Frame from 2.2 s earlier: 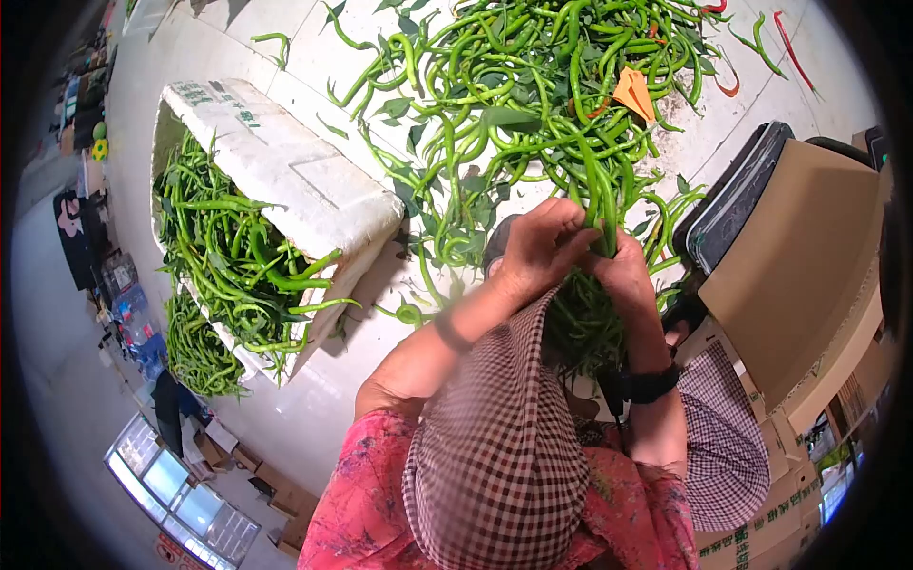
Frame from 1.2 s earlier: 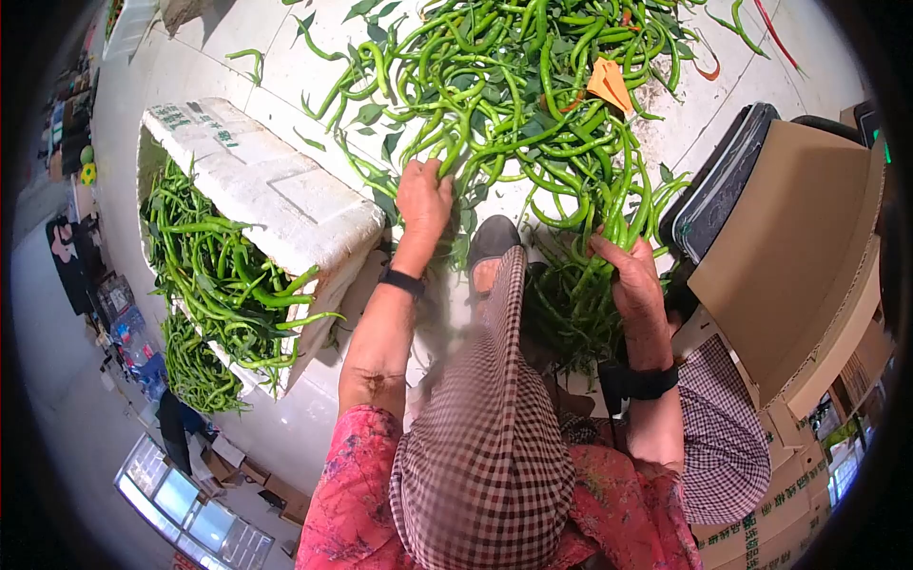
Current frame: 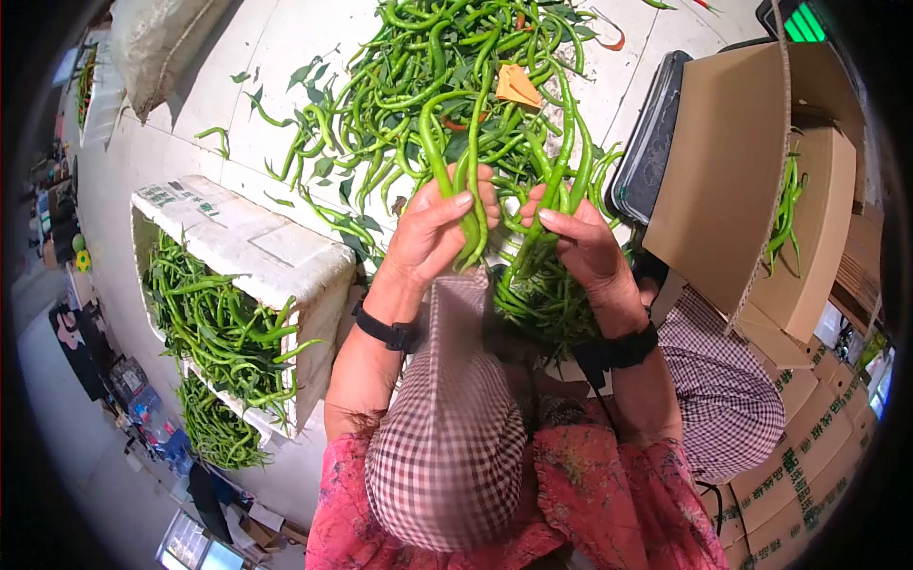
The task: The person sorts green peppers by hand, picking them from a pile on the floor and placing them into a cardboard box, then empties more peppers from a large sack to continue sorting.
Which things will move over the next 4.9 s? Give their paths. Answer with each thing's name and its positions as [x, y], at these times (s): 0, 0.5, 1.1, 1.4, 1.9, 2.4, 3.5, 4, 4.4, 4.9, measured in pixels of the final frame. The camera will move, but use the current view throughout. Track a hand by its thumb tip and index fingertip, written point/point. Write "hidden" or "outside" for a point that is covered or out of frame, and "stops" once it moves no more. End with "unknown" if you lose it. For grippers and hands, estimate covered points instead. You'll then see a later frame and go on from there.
bunch of green peppers: [556, 192] [571, 188] [575, 160] [608, 173] [624, 203] [604, 209] [606, 229] [622, 186] [646, 192] [783, 259]
left hand: [467, 195]/[483, 170] [471, 163]/[484, 142] [568, 235]/[564, 165] [501, 199]/[503, 147] [495, 207]/[504, 171] [532, 163]/[540, 148] [478, 158]/[489, 133] [468, 171]/[488, 154] [536, 254]/[551, 241] [536, 244]/[539, 208]
right hand: [550, 211]/[533, 192] [567, 194]/[549, 176] [554, 180]/[551, 149] [601, 174]/[580, 140] [643, 210]/[592, 174] [633, 214]/[572, 193] [625, 239]/[569, 198] [651, 166]/[599, 132] [680, 181]/[628, 158] [870, 278]/[847, 222]

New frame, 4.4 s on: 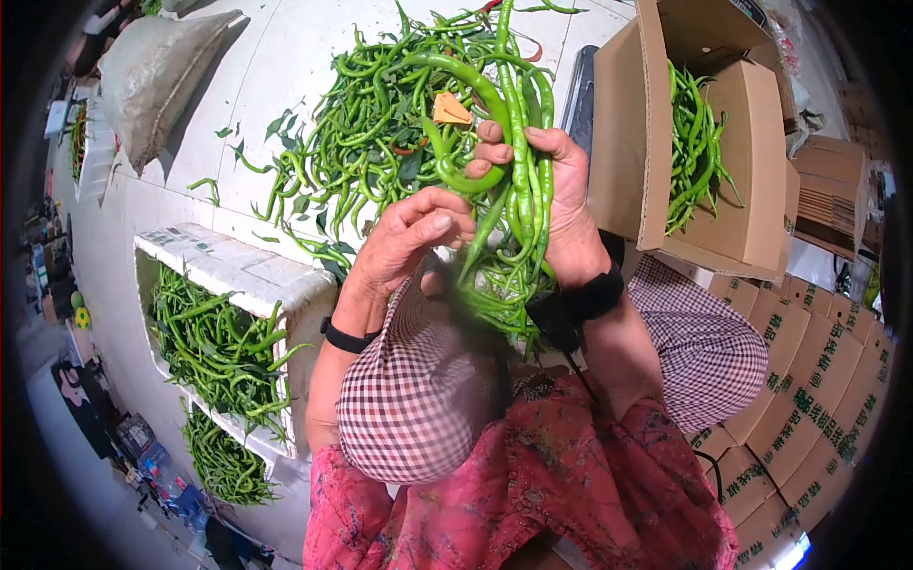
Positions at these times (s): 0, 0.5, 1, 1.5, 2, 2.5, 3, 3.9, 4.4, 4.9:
bunch of green peppers: [522, 150] [608, 137] [773, 151] [699, 149] hidden hidden hidden hidden hidden hidden
long green pepper: hidden hidden hidden [703, 218] [684, 219] [746, 157] [714, 145] [748, 132] hidden hidden
left hand: [445, 215]/[462, 209] [445, 209]/[451, 187] [467, 201]/[467, 189] [467, 201]/[468, 195] [471, 212]/[472, 209] [472, 223]/[474, 219] [475, 222]/[476, 219] [467, 228]/[468, 225] stops
right hand: [533, 128]/[491, 125] [656, 85]/[600, 63] [775, 136]/[770, 112] [737, 198]/[725, 165] [728, 245]/[715, 236] [790, 228]/[774, 222] [723, 164]/[713, 149] [739, 260]/[735, 237] [691, 124]/[691, 97] [730, 108]/[741, 100]

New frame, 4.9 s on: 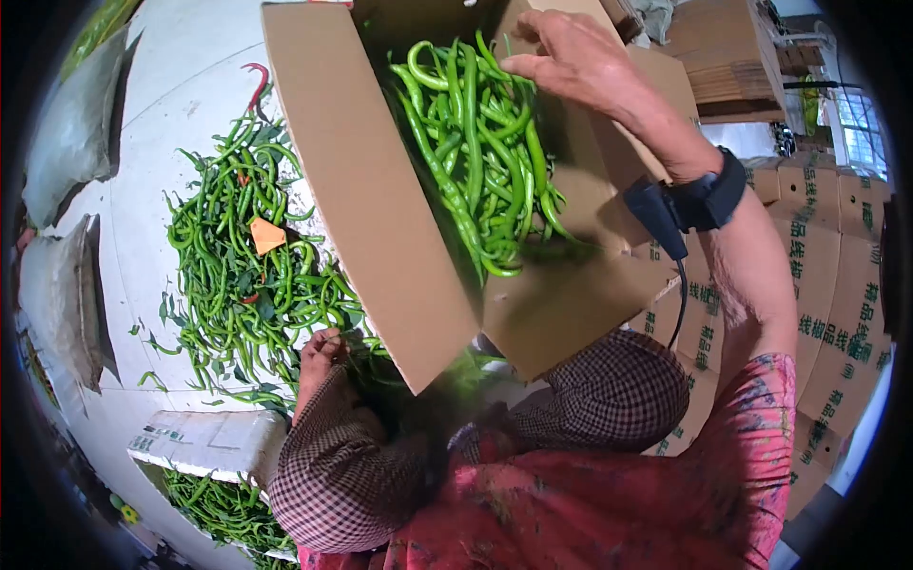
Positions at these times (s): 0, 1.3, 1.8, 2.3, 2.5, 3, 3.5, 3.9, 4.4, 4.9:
bunch of green peppers: hidden hidden hidden hidden hidden hidden hidden [377, 383] [344, 357] [349, 327]
left hand: [336, 339]/[337, 335] [335, 340]/[337, 336] [333, 339]/[335, 334] [313, 335]/[310, 304] [292, 349]/[286, 329] [320, 346]/[307, 338] [285, 325]/[274, 306] [253, 349]/[243, 338] [323, 357]/[320, 340] [328, 358]/[327, 347]
right hand: [504, 74]/[525, 45] [610, 92]/[601, 91] [596, 218]/[582, 210] [574, 302]/[566, 304] [482, 501]/[477, 490] [359, 360]/[368, 358] [339, 349]/[345, 338] [350, 369]/[352, 370] [337, 351]/[333, 353] [337, 323]/[333, 323]

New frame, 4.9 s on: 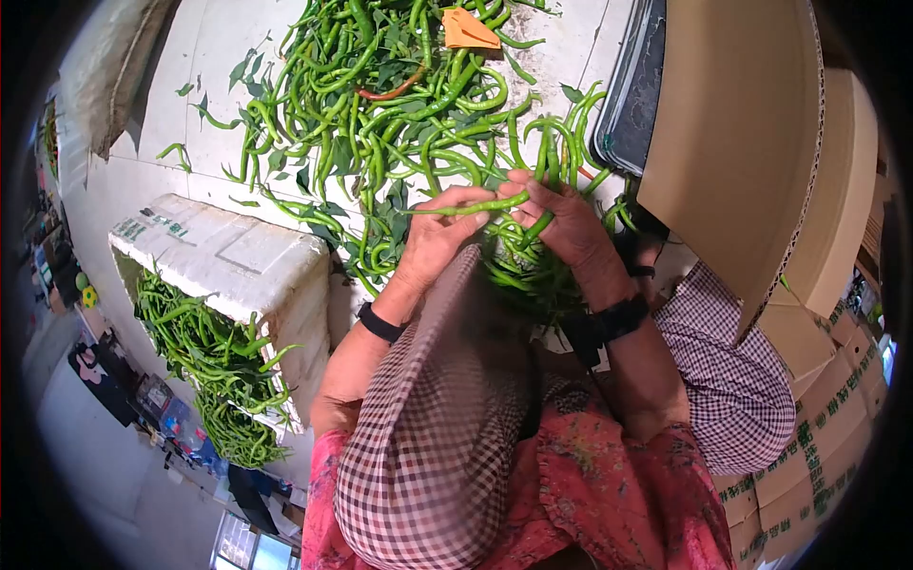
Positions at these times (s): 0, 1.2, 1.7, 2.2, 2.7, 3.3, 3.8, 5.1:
bunch of green peppers: [539, 197] [533, 192] [567, 182] [589, 177] [596, 168] [569, 162] [582, 161] [582, 158]
left hand: [486, 218]/[489, 203] [436, 169]/[437, 157] [515, 179]/[512, 165] [469, 156]/[476, 141] [492, 140]/[499, 127] [523, 140]/[515, 146] [462, 137]/[453, 126] [494, 138]/[493, 126]
right hand: [531, 183]/[511, 178] [548, 186]/[533, 186] [548, 190]/[537, 183] [577, 190]/[567, 175] [584, 183]/[579, 169] [545, 195]/[542, 170] [570, 177]/[560, 165] [569, 176]/[563, 162]

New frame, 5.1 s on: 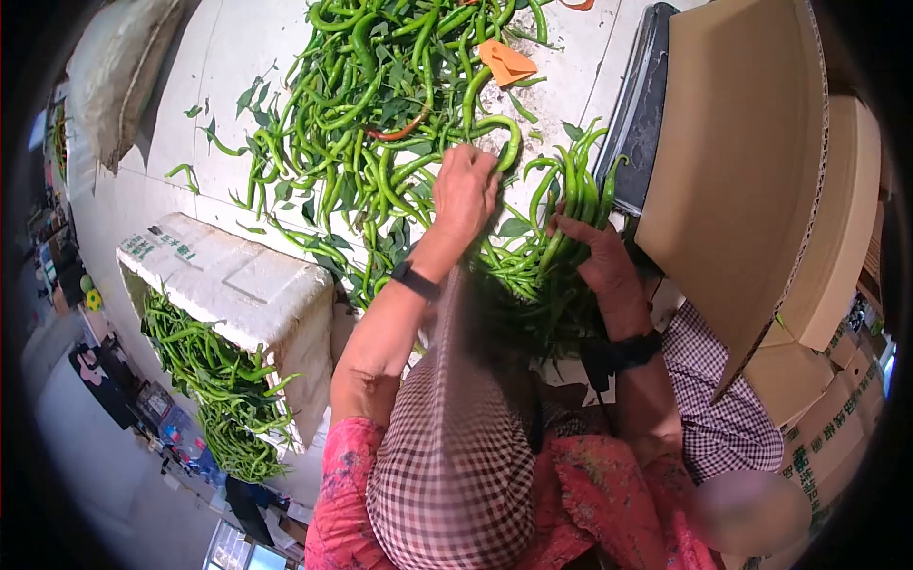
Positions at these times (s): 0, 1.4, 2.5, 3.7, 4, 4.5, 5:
bunch of green peppers: [579, 204] [566, 196] [548, 207] [552, 204] [548, 206] [543, 207] [566, 249]
hooked green pepper: hidden hidden hidden hidden [391, 198] [372, 231] [297, 296]
left hand: [493, 180]/[493, 169] [477, 198]/[490, 202] [420, 221]/[407, 205] [367, 202]/[364, 200] [399, 225]/[391, 211] [371, 229]/[378, 215] [268, 295]/[286, 243]
right hand: [565, 222]/[560, 207] [544, 208]/[546, 192] [543, 230]/[534, 213] [545, 227]/[534, 212] [539, 227]/[536, 210] [538, 230]/[526, 206] [564, 271]/[550, 207]

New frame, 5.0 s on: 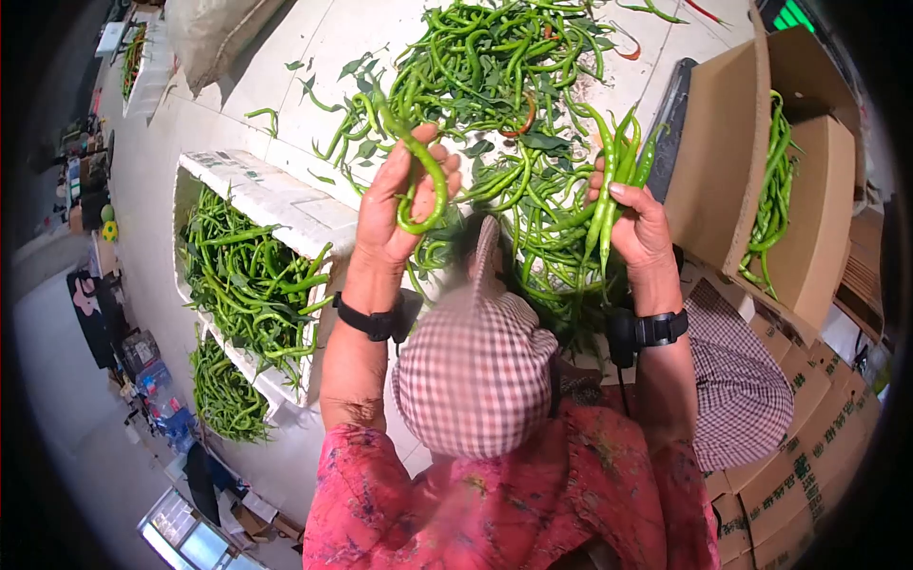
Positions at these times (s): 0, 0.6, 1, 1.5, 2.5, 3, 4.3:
bunch of green peppers: [615, 178] [637, 258] [629, 298] [574, 303] [559, 306] [592, 282] [683, 315]
hooked green pepper: [424, 168] [336, 493] [568, 292] hidden hidden hidden hidden
left hand: [406, 156]/[429, 130] [354, 473]/[365, 451] [621, 351]/[609, 283] [609, 323]/[600, 289] [579, 314]/[577, 282] [604, 326]/[600, 272] [562, 323]/[575, 286]
right hand: [614, 187]/[605, 154] [619, 298]/[599, 245] [638, 328]/[611, 299] [687, 297]/[661, 263] [696, 272]/[654, 239] [611, 305]/[604, 266] [707, 319]/[660, 274]

